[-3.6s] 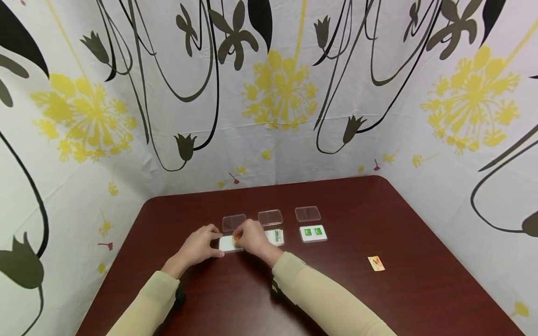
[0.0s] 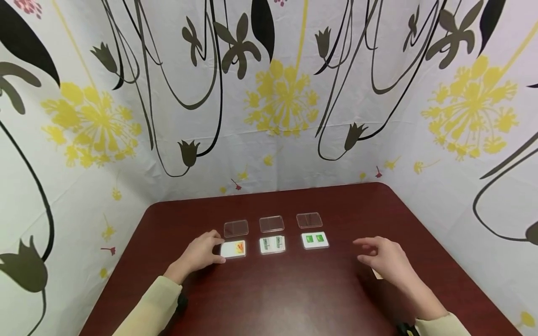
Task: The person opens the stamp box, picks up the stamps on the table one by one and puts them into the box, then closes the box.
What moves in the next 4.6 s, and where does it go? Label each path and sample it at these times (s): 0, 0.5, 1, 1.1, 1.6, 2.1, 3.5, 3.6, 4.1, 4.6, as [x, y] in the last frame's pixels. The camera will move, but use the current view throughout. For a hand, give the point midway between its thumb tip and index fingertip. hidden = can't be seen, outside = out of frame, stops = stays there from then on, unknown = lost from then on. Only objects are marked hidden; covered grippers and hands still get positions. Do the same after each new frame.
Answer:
orange and yellow stamp: [377, 274] [377, 272] [375, 270] [373, 270] [375, 272] [373, 262] [291, 241] [285, 241] [249, 236] [233, 243]
right hand: [360, 251] [379, 266] [378, 271] [380, 272] [377, 274] [374, 262] [295, 241] [289, 240] [253, 233] [237, 240]

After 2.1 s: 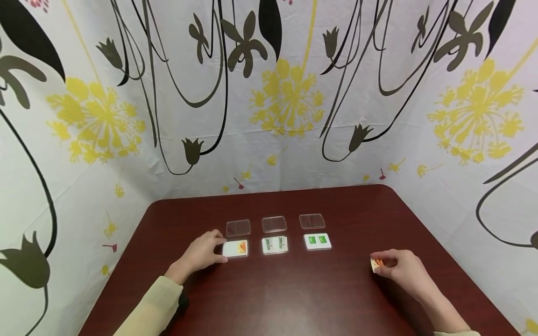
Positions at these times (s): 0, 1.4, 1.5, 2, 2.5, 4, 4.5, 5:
orange and yellow stamp: [377, 265] [295, 242] [289, 242] [253, 237] [236, 242] [229, 247] stops
right hand: [377, 265] [299, 242] [292, 241] [256, 233] [240, 240] [233, 243] stops

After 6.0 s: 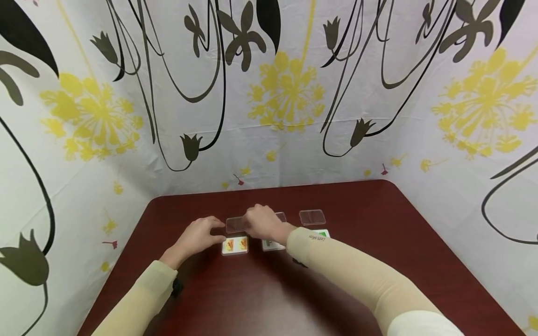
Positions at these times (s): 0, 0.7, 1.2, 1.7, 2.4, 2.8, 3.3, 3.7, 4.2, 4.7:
clear plastic box lid: [237, 224] [238, 224] [238, 224] [238, 223] [236, 228] [235, 234] [234, 242] stops
left hand: [230, 233] [235, 222] [237, 225] [237, 225] [235, 230] [233, 238] [232, 245] stops
right hand: [248, 227] [251, 222] [251, 223] [251, 223] [250, 228] [251, 235] [250, 244] [250, 247] stops

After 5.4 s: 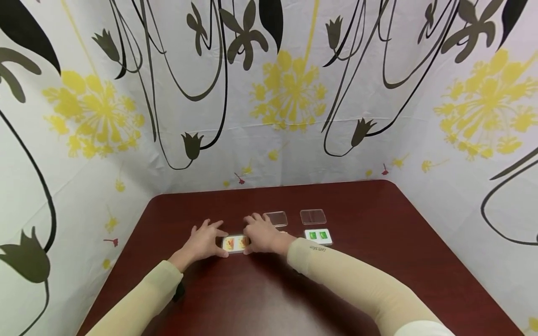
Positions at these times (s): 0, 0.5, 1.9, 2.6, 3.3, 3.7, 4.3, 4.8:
clear plastic box lid: [277, 218] hidden [274, 219] [278, 231] [277, 239] stops
left hand: [234, 244] [238, 231] [272, 220] [276, 232] [273, 239] stops
right hand: [251, 249] [256, 227] [286, 218] [292, 232] [290, 240] stops

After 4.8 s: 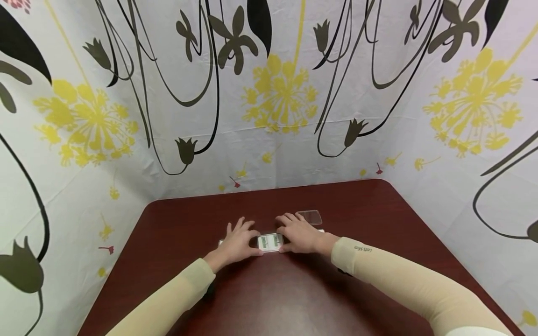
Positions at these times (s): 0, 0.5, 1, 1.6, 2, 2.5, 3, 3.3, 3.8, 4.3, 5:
left hand: [267, 244] [266, 243] [267, 243] [266, 241] [274, 227] [292, 214] [303, 214] [307, 216] [307, 217] [306, 217] [312, 228]
right hand: [282, 243] [282, 244] [282, 243] [280, 239] [289, 230] [305, 220] [321, 215] [321, 216] [320, 216] [320, 216] [326, 226]

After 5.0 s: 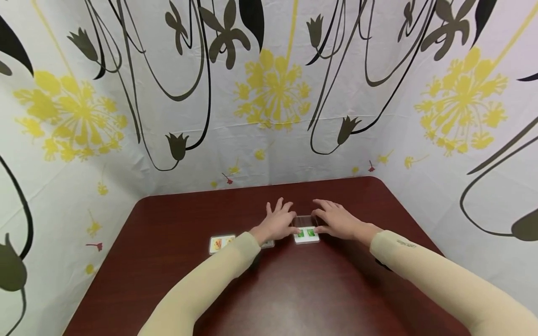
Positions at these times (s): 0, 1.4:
left hand: [303, 225] [306, 236]

